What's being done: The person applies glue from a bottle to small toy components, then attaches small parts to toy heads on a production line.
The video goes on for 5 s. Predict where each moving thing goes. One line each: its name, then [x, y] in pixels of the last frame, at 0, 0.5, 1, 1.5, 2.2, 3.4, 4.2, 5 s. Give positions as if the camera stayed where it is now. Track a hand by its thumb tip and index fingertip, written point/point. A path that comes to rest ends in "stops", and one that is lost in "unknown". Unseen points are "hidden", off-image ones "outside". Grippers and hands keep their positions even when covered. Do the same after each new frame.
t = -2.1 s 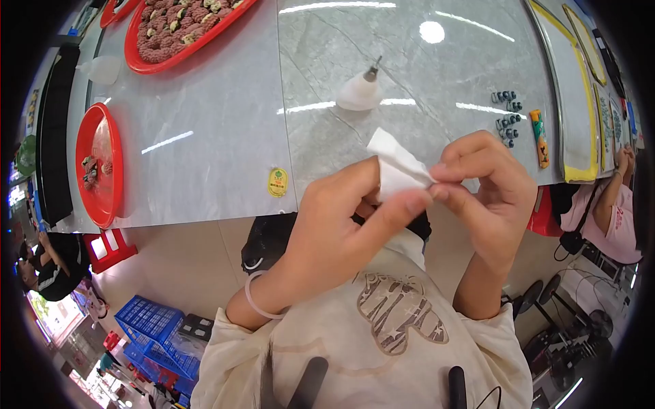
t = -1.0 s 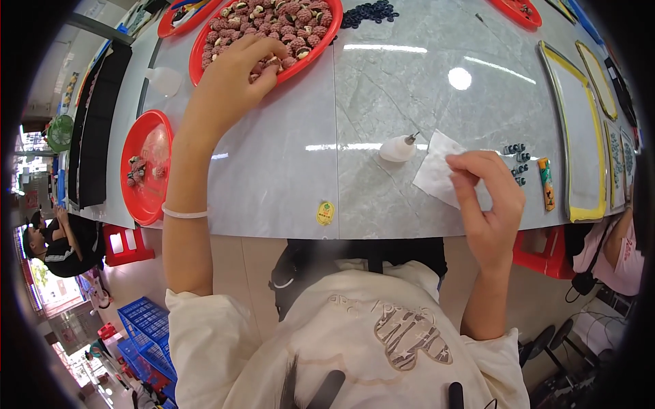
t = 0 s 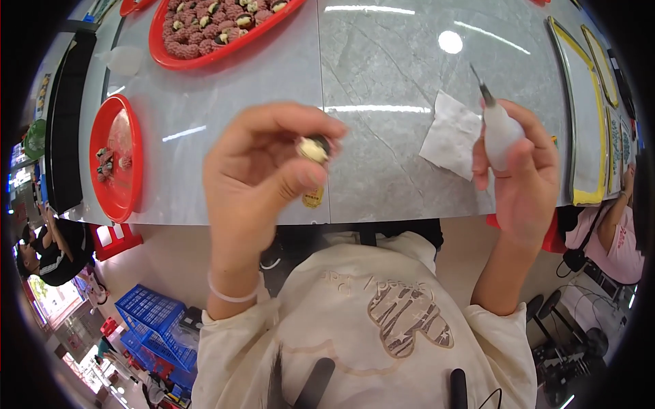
needle-tip glue bottle: [501, 133] [512, 177] [508, 208] [517, 135] [401, 98] stops
pink-capped toy head: [315, 149] [396, 187] [403, 201] [402, 196] [414, 202] [411, 215] [364, 233] hidden
small blue-grey toy body: hidden hidden hidden hidden [513, 113] [427, 220] [382, 244] hidden
left hand: [321, 160]/[311, 121] [396, 200]/[397, 166] [415, 219]/[401, 169] [403, 211]/[410, 177] [415, 216]/[417, 180] [417, 244]/[399, 190] [378, 276]/[384, 206] outside
right hand: [529, 145]/[483, 104] [543, 198]/[518, 134] [525, 195]/[509, 141] [517, 149]/[524, 108] [518, 121]/[520, 110] [434, 234]/[443, 210] [382, 262]/[392, 250] [475, 226]/[473, 214]

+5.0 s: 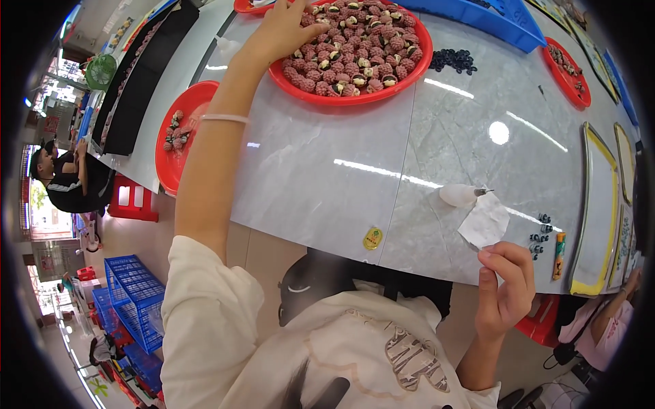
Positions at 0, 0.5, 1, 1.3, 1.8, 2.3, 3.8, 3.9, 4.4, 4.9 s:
needle-tip glue bottle: [460, 195] [460, 195] [496, 212] [522, 251] [514, 247] [506, 262] [463, 181] stops
pink-capped toy head: hidden hidden [425, 207] [444, 237] [449, 242] [441, 236] [450, 249] [449, 249] [451, 255] [445, 252]
small blue-grey toy body: hidden hidden hidden hidden hidden hidden [494, 240] [491, 243] [461, 261] [453, 255]
left hand: [316, 23]/[309, 10] [350, 30]/[350, 14] [428, 236]/[417, 203] [446, 252]/[441, 218] [447, 266]/[448, 224] [440, 255]/[440, 219] [452, 260]/[450, 232] [453, 259]/[449, 231] [448, 279]/[443, 240] [446, 276]/[442, 246]
right hand: [486, 268]/[487, 258] [507, 227]/[511, 211] [493, 219]/[503, 187] [525, 269]/[535, 225] [533, 261]/[532, 222] [524, 284]/[549, 232] [500, 246]/[498, 228] [496, 250]/[494, 232] [454, 276]/[471, 262] [453, 267]/[466, 264]

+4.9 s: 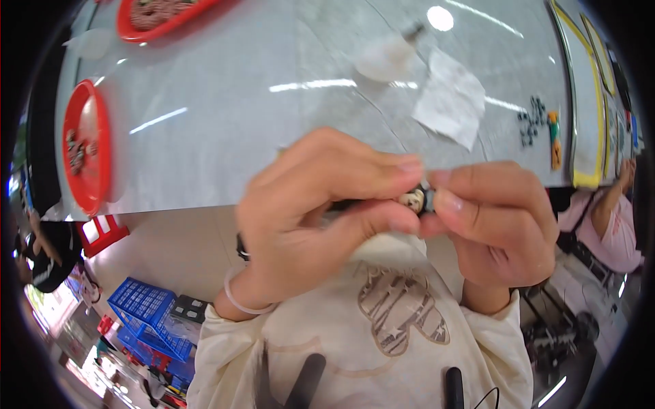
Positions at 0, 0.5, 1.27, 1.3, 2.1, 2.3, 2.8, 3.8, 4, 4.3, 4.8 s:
needle-tip glue bottle: [387, 57] [387, 57] [410, 87] [423, 92] [553, 188] [552, 220] [544, 100] [418, 96] stops
pink-capped toy head: hidden hidden [164, 43] [173, 61] [409, 184] [409, 185] [405, 172] [421, 176] [418, 179] [416, 183] [422, 182]
small blue-grey toy body: hidden hidden hidden hidden hidden hidden hidden [503, 90] [500, 87] [505, 81] [543, 134]
left hand: [424, 242]/[404, 189] [54, 110]/[54, 92] [143, 41]/[170, 11] [157, 71]/[186, 31] [412, 193]/[399, 142] [410, 197]/[402, 146] [397, 178]/[398, 139] [414, 186]/[412, 144] [410, 187]/[409, 146] [418, 186]/[403, 148] [428, 184]/[413, 144]
right hand: [434, 220]/[458, 215] [536, 268]/[523, 177] [416, 116]/[421, 69] [417, 123]/[424, 74] [566, 248]/[556, 148] [532, 301]/[562, 192] [533, 134]/[549, 88] [518, 110]/[522, 100] [508, 97]/[516, 91] [509, 91]/[515, 78] [559, 139]/[547, 110]

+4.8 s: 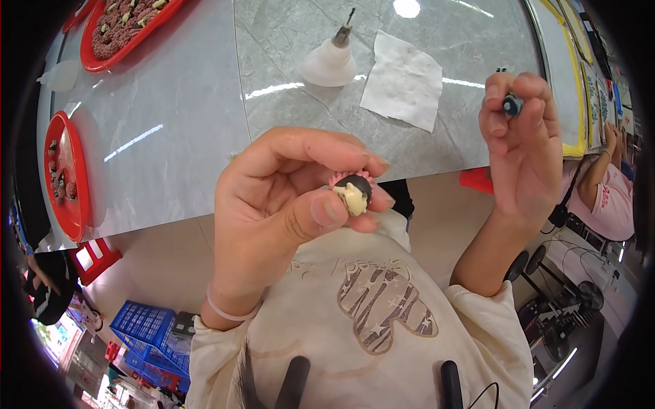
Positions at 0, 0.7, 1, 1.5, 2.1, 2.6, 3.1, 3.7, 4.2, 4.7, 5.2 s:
needle-tip glue bottle: [331, 62] [331, 62] [331, 62] [331, 62] [331, 62] [331, 62] [477, 112] [538, 147] [532, 184] [407, 34] [341, 63]
pink-capped toy head: [352, 192] [368, 212] [357, 209] hidden hidden hidden hidden hidden hidden hidden hidden
small blue-grey toy body: [512, 105] [402, 214] [384, 208] hidden hidden hidden hidden hidden hidden hidden hidden
pink-capped toy head: hidden hidden hidden hidden hidden hidden [208, 199] [327, 179] [331, 171] [364, 174] [329, 176]
left hand: [349, 198]/[343, 146] [364, 263]/[340, 184] [364, 260]/[326, 196] [56, 202]/[39, 181] unknown
right hand: [533, 109]/[514, 76] [395, 230]/[432, 216] [374, 212]/[404, 205] [446, 369]/[456, 278] [493, 222]/[476, 182] [449, 97]/[451, 48] [515, 142]/[466, 64] [594, 176]/[526, 82] [565, 264]/[571, 134] [391, 59]/[410, 8] [500, 129]/[505, 107]

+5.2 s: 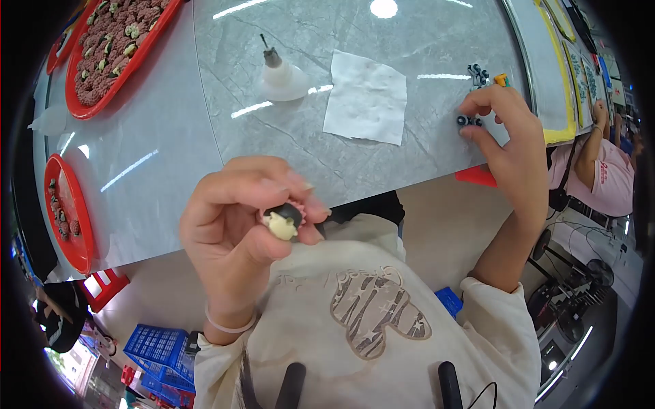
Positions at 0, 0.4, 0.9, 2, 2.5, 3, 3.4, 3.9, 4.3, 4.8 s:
needle-tip glue bottle: [283, 80] [283, 80] [283, 80] [283, 80] [283, 80] [283, 80] [283, 80] [283, 80] [314, 71] [496, 182]
pink-capped toy head: [283, 220] [310, 227] [324, 235] [316, 253] hidden hidden hidden hidden hidden hidden
small blue-grey toy body: [467, 121] [418, 166] [381, 215] [335, 248] hidden hidden hidden hidden hidden hidden
pink-capped toy head: hidden hidden hidden hidden hidden hidden hidden hidden [125, 123] [305, 195]
left hand: [275, 250]/[266, 188] [310, 257]/[300, 179] [326, 259]/[317, 185] [324, 272]/[303, 244] [50, 238]/[41, 221] outside [100, 30]/[94, 31] [94, 24]/[91, 14] [116, 137]/[126, 100] [290, 197]/[283, 158]
right hand: [476, 133]/[478, 110] [434, 180]/[427, 137] [394, 240]/[391, 187] [332, 290]/[345, 237] [410, 368]/[389, 245] [373, 270]/[370, 216] [432, 172]/[419, 152] [364, 105]/[357, 62] [330, 99]/[323, 47] [526, 205]/[477, 114]

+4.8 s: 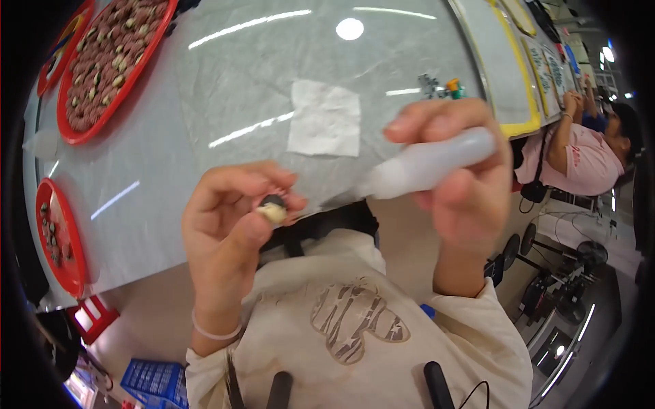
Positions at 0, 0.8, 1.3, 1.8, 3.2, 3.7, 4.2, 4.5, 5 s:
needle-tip glue bottle: [428, 164] [438, 219] [384, 141] [210, 181] stops
pink-capped toy head: [272, 208] [304, 220] [289, 219] [264, 225] [328, 229] [254, 273] hidden hidden hidden
small blue-grey toy body: hidden hidden hidden hidden [347, 228] [274, 278] hidden hidden hidden
left hand: [259, 209]/[251, 177] [295, 229]/[301, 183] [278, 229]/[284, 179] [249, 237]/[250, 197] [332, 258]/[309, 209] [264, 303]/[252, 228] unknown
right hand: [471, 182]/[417, 112] [479, 273]/[471, 171] [483, 214]/[456, 101] [331, 133]/[328, 101] [343, 244]/[368, 228] [305, 306]/[308, 274] [350, 285]/[341, 238] [357, 244]/[348, 222] [292, 162]/[277, 125]

